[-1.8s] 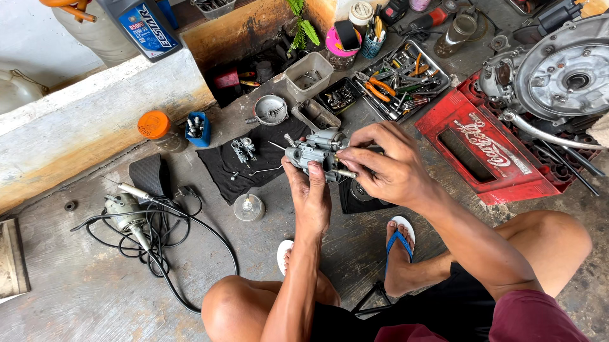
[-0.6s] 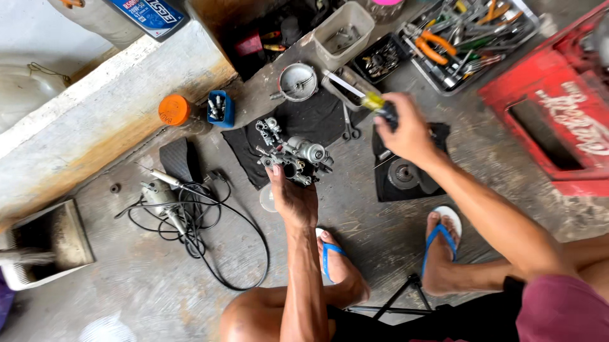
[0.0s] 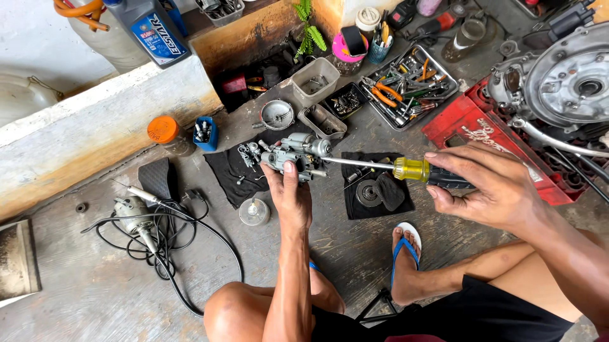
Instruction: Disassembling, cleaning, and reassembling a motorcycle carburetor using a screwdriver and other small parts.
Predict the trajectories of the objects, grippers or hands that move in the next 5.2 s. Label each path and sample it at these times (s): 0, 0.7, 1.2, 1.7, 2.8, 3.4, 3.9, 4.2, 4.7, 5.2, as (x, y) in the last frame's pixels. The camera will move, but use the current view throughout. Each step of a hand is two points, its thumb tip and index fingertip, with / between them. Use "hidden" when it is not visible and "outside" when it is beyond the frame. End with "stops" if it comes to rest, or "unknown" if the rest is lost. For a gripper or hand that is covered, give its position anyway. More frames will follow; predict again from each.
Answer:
gray metal carburetor body: (297, 156) (297, 158) (302, 158) (325, 166) (370, 185) stops
yellow and black screwdriver: (407, 169) (366, 196) (375, 196) (452, 169) (502, 148) (511, 153) (518, 156) (520, 157) (526, 166) (526, 172)
left hand: (288, 166)/(271, 144) (291, 166)/(280, 150) (295, 165)/(283, 146) (316, 159)/(313, 151) (346, 162)/(367, 159) (348, 162)/(369, 160) (348, 163)/(370, 161) (350, 163)/(372, 161) (348, 162)/(371, 156) (352, 161)/(377, 164)
right hand: (430, 182)/(430, 158) (417, 181)/(413, 156) (422, 181)/(417, 156) (420, 166)/(437, 121) (412, 162)/(453, 114) (411, 156)/(468, 122) (422, 153)/(456, 116) (422, 153)/(453, 114) (452, 162)/(459, 132) (467, 173)/(472, 144)

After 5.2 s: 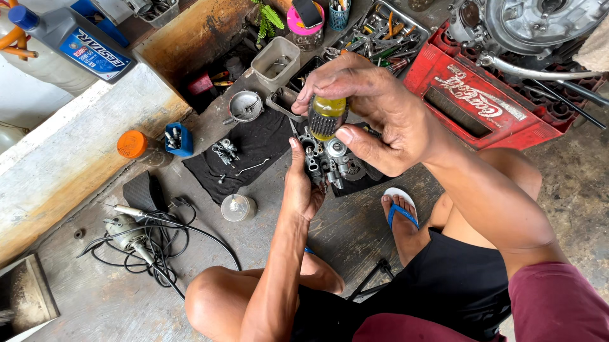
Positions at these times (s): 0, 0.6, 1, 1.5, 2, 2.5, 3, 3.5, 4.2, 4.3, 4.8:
gray metal carburetor body: (322, 157) (321, 157) (320, 157) (321, 158) (320, 159) (320, 160) (320, 160) (317, 161) (315, 163) stops
yellow and black screwdriver: (326, 116) (328, 116) (326, 116) (322, 120) (320, 119) (326, 111) (332, 113) (329, 122) (334, 123) (332, 124) (326, 128)
left hand: (293, 139)/(325, 136) (291, 138)/(321, 136) (290, 139)/(321, 136) (291, 138)/(321, 140) (290, 140)/(320, 142) (293, 140)/(319, 143) (292, 141)/(314, 140) (289, 140)/(315, 137) (289, 140)/(312, 145) stops
right hand: (343, 129)/(324, 96) (345, 126)/(330, 91) (343, 128)/(324, 93) (341, 131)/(317, 98) (334, 133)/(317, 101) (324, 133)/(329, 79) (321, 135)/(331, 86) (322, 152)/(338, 101) (314, 148)/(344, 100) (314, 150)/(339, 102) (305, 150)/(335, 113)

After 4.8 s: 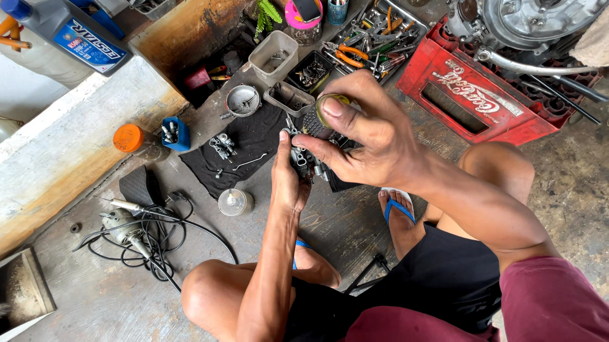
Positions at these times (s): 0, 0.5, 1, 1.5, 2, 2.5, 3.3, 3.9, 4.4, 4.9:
gray metal carburetor body: (307, 159) (304, 157) (275, 139) (275, 137) (272, 138) (273, 141) (269, 137) stops
yellow and black screwdriver: (322, 118) (314, 118) (325, 41) (308, 116) (294, 136) (286, 129) (283, 130) stops
left hand: (283, 134)/(307, 135) (280, 133)/(306, 131) (255, 126)/(265, 133) (264, 126)/(263, 140) (261, 129)/(260, 143) (259, 136)/(261, 149) (262, 134)/(260, 137) (270, 149)/(267, 145) (237, 45)/(231, 36) outside
right hand: (301, 141)/(330, 102) (299, 144)/(307, 101) (339, 38)/(390, 9) (321, 126)/(324, 116) (300, 146)/(303, 134) (290, 144)/(289, 134) (293, 155)/(286, 137) (303, 146)/(302, 143) (248, 42)/(248, 39) outside

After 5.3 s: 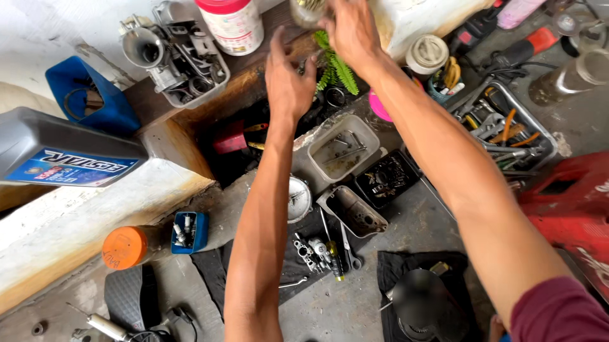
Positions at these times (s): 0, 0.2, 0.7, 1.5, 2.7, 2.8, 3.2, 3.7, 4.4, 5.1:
small clear jar of brass jets: (309, 10) (321, 59) outside outside (364, 328) (363, 318) (354, 306) (367, 335) stops
left hand: (311, 60)/(283, 33) (326, 100)/(272, 42) outside/(388, 279) outside outside/(348, 304) (378, 337)/(347, 296) (368, 325)/(339, 289) outside outside outside
right hand: (322, 20)/(331, 8) (340, 76)/(346, 69) (445, 337)/(447, 341) outside (367, 308)/(369, 308) (363, 299)/(363, 295) (360, 295)/(360, 291) outside outside outside

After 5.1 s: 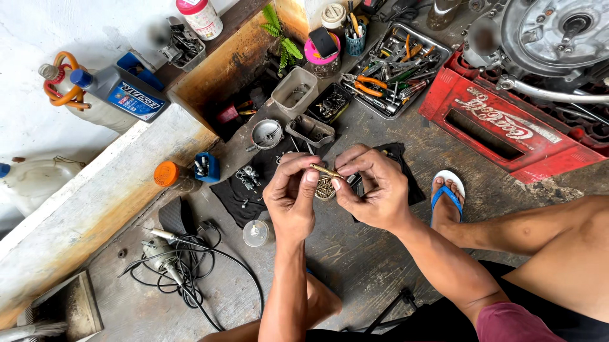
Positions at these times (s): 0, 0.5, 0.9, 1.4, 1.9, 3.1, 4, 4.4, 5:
thin brass jet tube: (326, 171) (328, 165) (322, 167) (324, 170) (327, 177) (339, 187) (342, 204) (344, 205) (342, 188)
left hand: (314, 169)/(316, 159) (328, 172)/(330, 169) (325, 173)/(327, 169) (327, 174)/(330, 172) (325, 178)/(331, 174) (294, 172)/(293, 150) (344, 205)/(339, 198) (344, 206)/(339, 201) (309, 195)/(329, 197)
right hand: (334, 177)/(343, 174) (329, 183)/(331, 181) (328, 185)/(326, 181) (327, 186)/(331, 181) (331, 188)/(338, 179) (336, 186)/(339, 185) (358, 198)/(355, 193) (360, 198)/(355, 194) (354, 184)/(353, 182)

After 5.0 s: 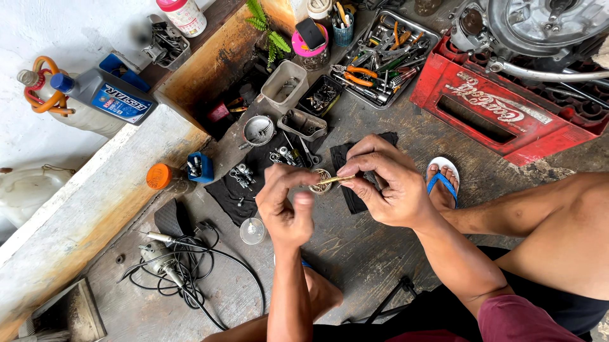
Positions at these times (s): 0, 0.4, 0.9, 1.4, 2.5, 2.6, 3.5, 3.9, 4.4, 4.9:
gray metal carburetor body: (242, 176) (242, 176) (242, 176) (242, 176) (233, 174) (233, 171) (260, 176) (264, 174) (271, 173) (274, 181)
thin brass jet tube: (333, 180) (339, 179) (313, 158) (316, 150) (310, 137) (309, 132) (299, 165) (302, 158) (302, 159) (314, 159)
left hand: (299, 189)/(321, 189) (325, 179)/(329, 180) (310, 164)/(315, 164) (262, 166)/(257, 171) (246, 167)/(225, 176) (249, 165)/(227, 173) (297, 171)/(228, 164) (300, 169)/(229, 158) (306, 172)/(247, 154) (312, 186)/(253, 159)
right hand: (345, 175)/(343, 173) (338, 180)/(336, 177) (327, 164)/(317, 161) (321, 146)/(317, 145) (318, 135)/(315, 130) (318, 132)/(315, 126) (311, 168)/(310, 154) (314, 161)/(312, 146) (313, 162)/(312, 148) (324, 160)/(324, 146)

